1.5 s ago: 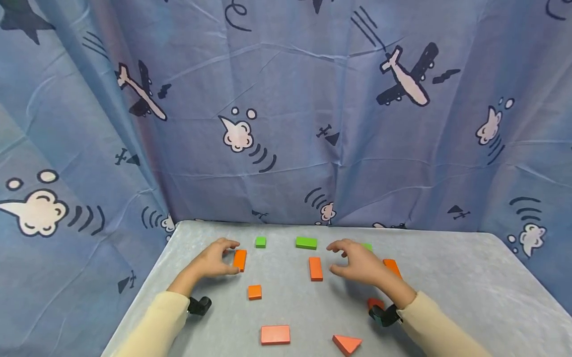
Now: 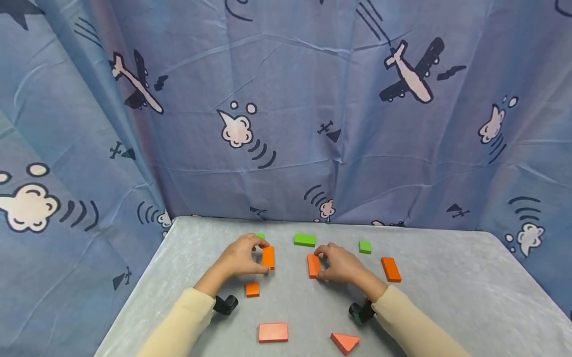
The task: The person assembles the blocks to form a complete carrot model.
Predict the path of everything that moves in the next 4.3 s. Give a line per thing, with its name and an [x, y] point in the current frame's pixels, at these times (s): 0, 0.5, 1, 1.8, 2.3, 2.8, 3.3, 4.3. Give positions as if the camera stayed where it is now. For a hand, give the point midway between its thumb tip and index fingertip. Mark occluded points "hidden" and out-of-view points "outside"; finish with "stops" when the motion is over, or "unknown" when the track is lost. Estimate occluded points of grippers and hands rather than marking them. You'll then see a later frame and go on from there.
long orange rectangular block: [269, 257] [285, 259] [298, 260] [302, 264] stops
left hand: [280, 258] [295, 259] [309, 261] stops
right hand: [325, 266] [324, 267] [324, 267] [324, 266] [329, 263] [357, 259] [392, 265] [399, 272]

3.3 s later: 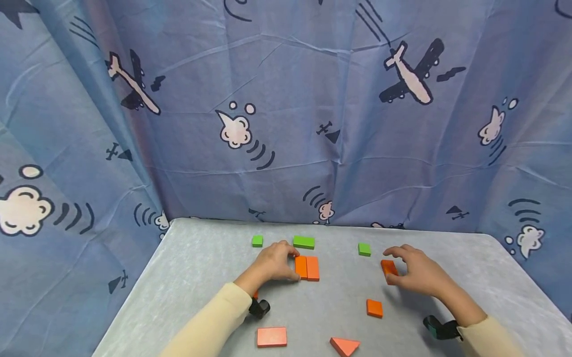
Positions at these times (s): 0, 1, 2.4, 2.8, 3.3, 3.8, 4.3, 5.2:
long orange rectangular block: [390, 271] [390, 272] [326, 268] stops
right hand: [392, 268] [399, 274] [336, 269] [333, 269] [332, 269] [327, 253] [320, 244] [322, 244]

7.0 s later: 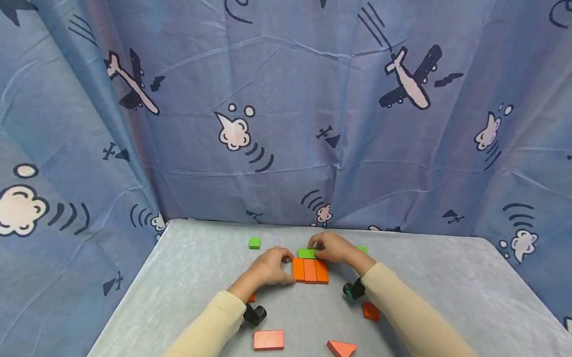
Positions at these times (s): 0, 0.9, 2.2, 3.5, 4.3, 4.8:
small green square block: [363, 250] [363, 250] [361, 251] [324, 245] stops
left hand: [304, 270] [304, 270] [303, 271] [305, 270] [304, 265] [280, 244]
right hand: [321, 252] [322, 252] [369, 253] [333, 246] [332, 246] [334, 266]

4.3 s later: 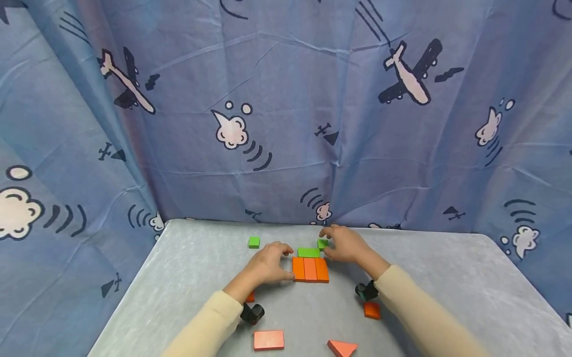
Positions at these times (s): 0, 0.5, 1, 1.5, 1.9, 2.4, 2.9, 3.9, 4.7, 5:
small green square block: [254, 242] [254, 242] [255, 242] [255, 242] [267, 239] [284, 238] [292, 241] stops
left hand: [304, 264] [280, 243] [264, 241] [265, 242] [276, 240] [294, 239] [301, 242] stops
right hand: [332, 245] [334, 264] [334, 269] stops

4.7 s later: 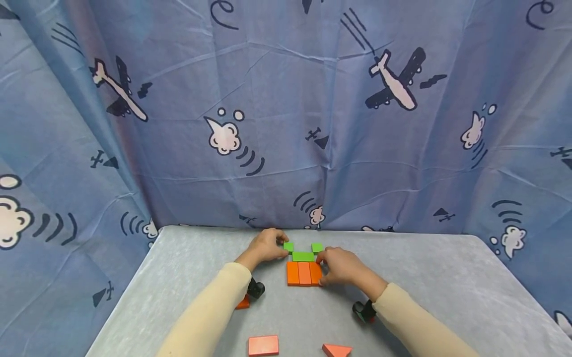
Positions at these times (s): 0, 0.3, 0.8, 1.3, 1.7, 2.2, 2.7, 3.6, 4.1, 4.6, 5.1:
small orange square block: [244, 303] [244, 303] [244, 303] [244, 303] [242, 300] [242, 299] [250, 298] [292, 284] [299, 291] stops
left hand: [298, 248] [294, 248] [276, 261] [261, 285] [252, 300] [251, 299] [257, 298] [301, 284] [306, 290] stops

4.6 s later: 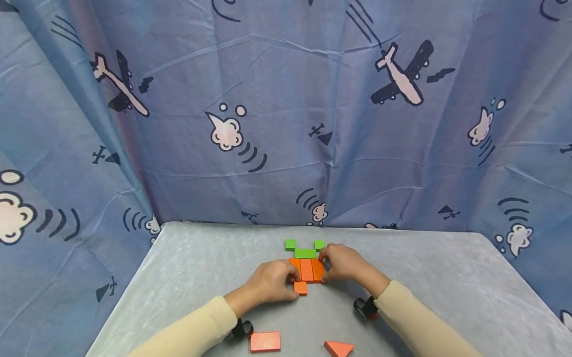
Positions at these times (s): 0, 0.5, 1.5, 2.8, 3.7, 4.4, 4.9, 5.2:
small orange square block: hidden hidden [367, 310] [366, 307] [317, 289] [313, 287] stops
right hand: [331, 270] [330, 271] [345, 277] [374, 309] [325, 288] [322, 287] [322, 287] [325, 282]

